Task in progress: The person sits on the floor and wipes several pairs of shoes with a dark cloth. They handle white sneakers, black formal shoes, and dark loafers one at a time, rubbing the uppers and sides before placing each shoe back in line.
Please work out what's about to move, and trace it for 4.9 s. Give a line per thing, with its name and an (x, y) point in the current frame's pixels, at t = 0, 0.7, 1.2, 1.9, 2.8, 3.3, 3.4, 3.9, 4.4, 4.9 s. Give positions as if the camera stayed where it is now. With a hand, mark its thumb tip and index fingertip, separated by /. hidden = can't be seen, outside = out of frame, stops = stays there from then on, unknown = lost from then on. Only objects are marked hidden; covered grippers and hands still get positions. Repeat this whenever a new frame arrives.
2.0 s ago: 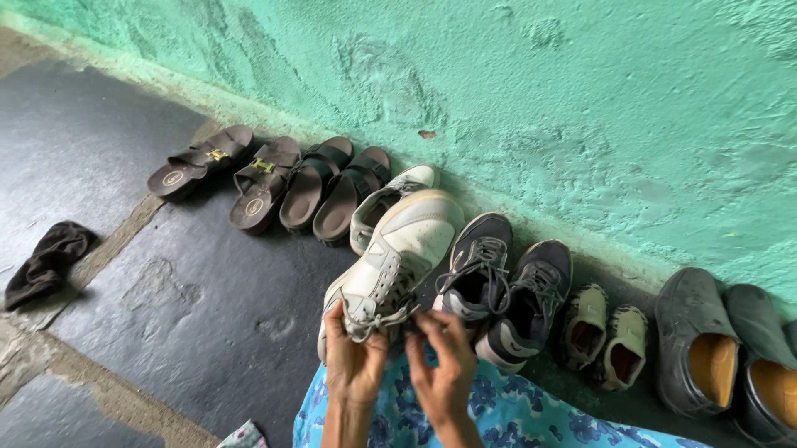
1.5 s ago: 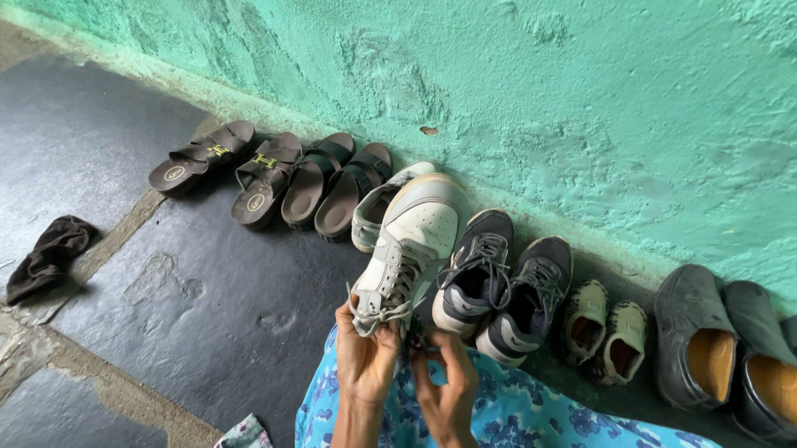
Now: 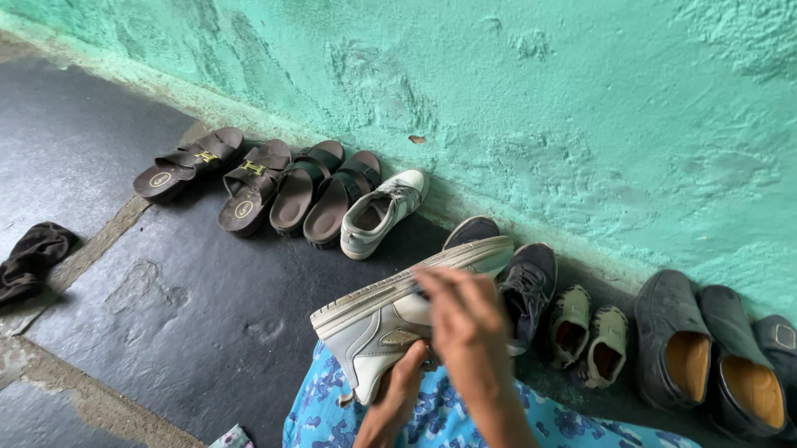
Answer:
white and grey sneaker: (401, 311) (412, 268) (430, 243) (433, 229) (425, 216) (421, 203) stops
white and grey sneaker: (384, 213) (384, 213) (384, 213) (384, 213) (384, 213) (400, 189) (400, 198) (389, 187) (413, 213) (423, 224)
small dark wiping cloth: (421, 290) (450, 295) (464, 317) (555, 296) (554, 298) (552, 300) (553, 301) (557, 293) (413, 235) (411, 262)
left hand: (422, 344)/(430, 333) (373, 326)/(389, 298) (389, 287)/(403, 274) (396, 249)/(400, 248) (414, 240)/(424, 235) (387, 217)/(386, 202) (396, 221)/(395, 216) (377, 207)/(369, 204) (395, 249)/(396, 233) (402, 275)/(403, 254)
right hand: (440, 298)/(425, 270) (443, 304)/(449, 294) (473, 320)/(473, 299) (567, 296)/(571, 287) (564, 295)/(569, 286) (562, 299)/(568, 290) (562, 299)/(568, 290) (566, 292)/(567, 285) (422, 240)/(425, 219) (418, 286)/(409, 260)

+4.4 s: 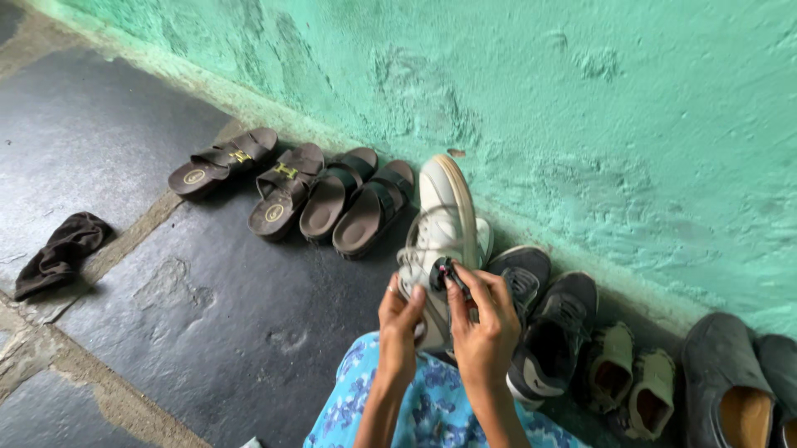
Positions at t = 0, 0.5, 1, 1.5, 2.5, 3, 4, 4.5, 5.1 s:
white and grey sneaker: (442, 243) (456, 257) (441, 262) (427, 273) (433, 298) (461, 285) (464, 318) (463, 307) (462, 321)
small dark wiping cloth: (445, 274) (441, 306) (452, 320) (421, 370) (467, 330) (460, 348) (474, 281) (526, 314) (551, 264)
left hand: (420, 282)/(423, 263) (427, 313)/(429, 288) (411, 308)/(421, 287) (390, 307)/(396, 319) (398, 311)/(435, 309) (458, 346)/(467, 336) (479, 378)/(486, 365) (472, 368)/(476, 357) (477, 386)/(481, 376)
right hand: (453, 280)/(459, 258) (446, 332)/(439, 304) (455, 334)/(466, 314) (433, 395)/(426, 368) (469, 343)/(478, 329) (460, 353)/(468, 335) (487, 304)/(487, 278) (526, 314)/(537, 302) (564, 286)/(557, 263)

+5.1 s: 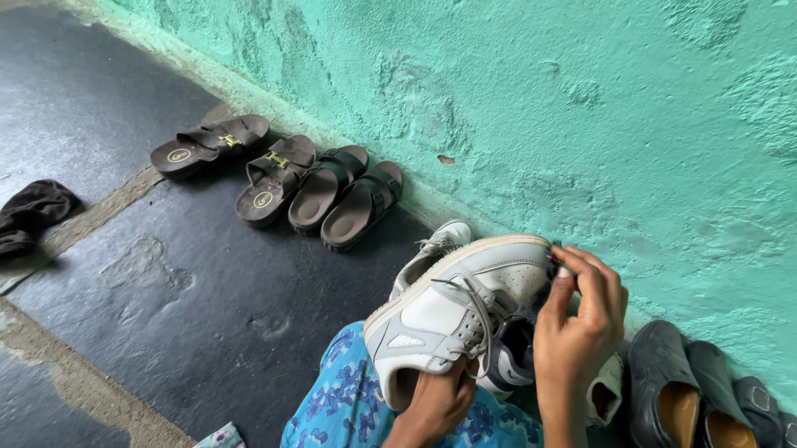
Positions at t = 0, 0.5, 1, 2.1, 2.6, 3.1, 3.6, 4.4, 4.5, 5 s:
white and grey sneaker: (456, 311) (457, 312) (457, 316) (454, 315) (443, 321) (441, 309) (451, 286) (432, 267) (432, 279) (394, 272)
small dark wiping cloth: (554, 258) (439, 318) (440, 328) (453, 345) (411, 306) (535, 255) (490, 317) (498, 317) (482, 307) (423, 277)
left hand: (471, 368)/(475, 359) (485, 383)/(490, 355) (488, 379)/(491, 352) (476, 375)/(483, 368) (468, 379)/(478, 358) (461, 367)/(465, 349) (452, 332)/(459, 318) (460, 312)/(454, 295) (456, 301)/(456, 299) (357, 289)/(383, 274)
right hand: (563, 278)/(560, 257) (474, 338)/(445, 309) (464, 339)/(445, 315) (474, 342)/(441, 333) (430, 297)/(400, 292) (547, 260)/(548, 240) (490, 327)/(496, 310) (493, 329)/(506, 307) (487, 315)/(500, 293) (433, 299)/(436, 280)

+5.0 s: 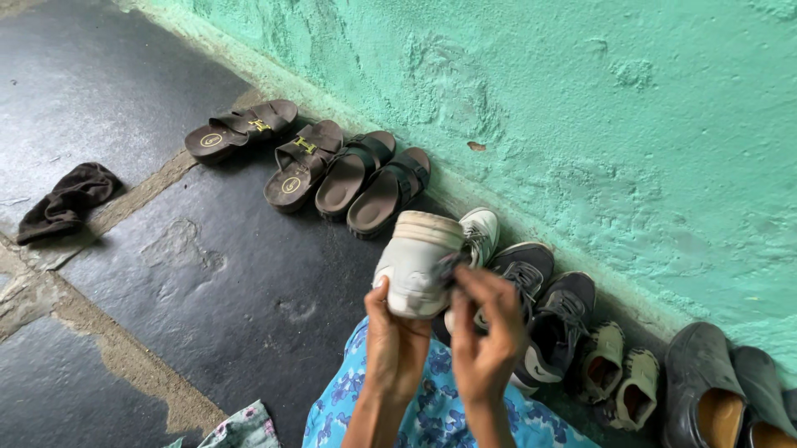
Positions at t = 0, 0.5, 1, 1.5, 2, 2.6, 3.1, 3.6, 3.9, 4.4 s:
white and grey sneaker: (477, 239) (477, 239) (477, 239) (477, 239) (477, 239) (477, 239) (477, 239) (475, 241) (464, 249) (464, 249)
white and grey sneaker: (420, 264) (425, 270) (409, 252) (413, 239) (421, 215) (428, 224) stops
small dark wiping cloth: (450, 270) (435, 283) (440, 285) (492, 303) (534, 318) (579, 342) (614, 352) (609, 356) (600, 350) (593, 346)
left hand: (380, 280)/(408, 266) (376, 279)/(391, 275) (356, 271)/(358, 277) (376, 237)/(401, 239) (399, 248)/(401, 250) (408, 265)/(411, 266) (451, 264)/(459, 248) (480, 265)/(487, 264) (435, 227)/(444, 218) (407, 182)/(399, 184)
right hand: (460, 294)/(464, 274) (453, 303)/(451, 281) (434, 302)/(444, 288) (428, 287)/(427, 279) (547, 328)/(547, 310) (591, 342)/(593, 323) (626, 357)/(636, 339) (623, 359)/(630, 344) (612, 356)/(620, 342) (601, 348)/(607, 337)

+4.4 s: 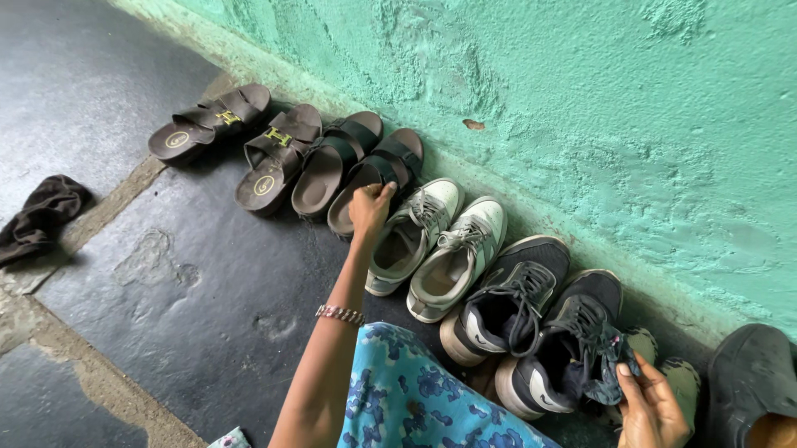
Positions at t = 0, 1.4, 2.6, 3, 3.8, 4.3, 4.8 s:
small dark wiping cloth: (611, 366) (736, 416) (664, 377) (673, 369) (679, 314) (768, 340) (758, 316)
black formal slip-on shoe: (753, 387) (765, 398) (628, 364) (627, 364) (632, 366) (621, 364) (623, 368)
left hand: (391, 183)/(384, 186) (619, 366)/(627, 358) (577, 343)/(585, 349) (575, 344)/(582, 342) (586, 348)/(590, 367) (567, 342)/(576, 349) (569, 336)/(596, 358)
right hand: (620, 370)/(628, 354) (726, 406)/(744, 417) (699, 408)/(684, 374) (701, 396)/(675, 361) (695, 333)/(695, 322) (772, 346)/(760, 332) (759, 336)/(769, 323)

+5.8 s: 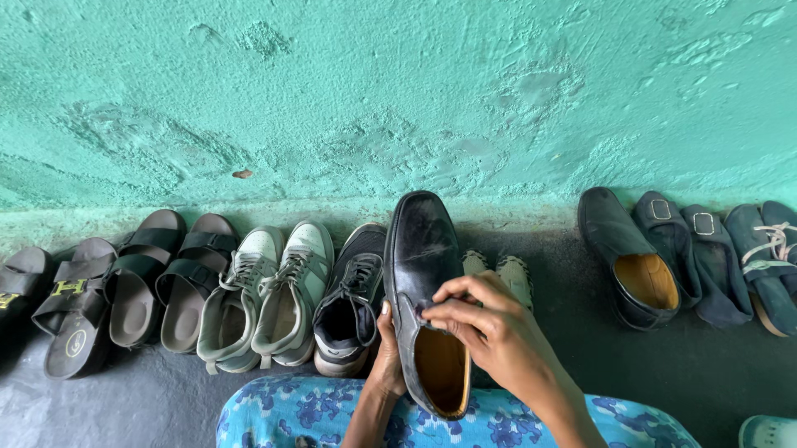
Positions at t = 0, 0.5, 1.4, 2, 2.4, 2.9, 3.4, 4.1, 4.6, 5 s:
small dark wiping cloth: (426, 310) (442, 282) (466, 267) (483, 222) (470, 224) (472, 220) (467, 224) (424, 259) (424, 368) (406, 277)
black formal slip-on shoe: (426, 302) (430, 303) (443, 312) (456, 320) (451, 321) (453, 319) (440, 320) (422, 316) (400, 293) (407, 302)
left hand: (381, 304)/(432, 303) (385, 309)/(429, 303) (398, 317)/(435, 318) (409, 326)/(425, 325) (404, 325)/(432, 322) (406, 323)/(431, 321) (390, 321)/(437, 321) (380, 312)/(429, 313) (364, 296)/(416, 288) (373, 309)/(419, 291)
right hand: (446, 329)/(432, 313) (449, 288)/(450, 274) (474, 265)/(473, 253) (490, 226)/(492, 215) (475, 225)/(477, 220) (477, 219)/(480, 210) (471, 234)/(471, 229) (433, 261)/(433, 248) (443, 383)/(434, 372) (420, 291)/(413, 273)

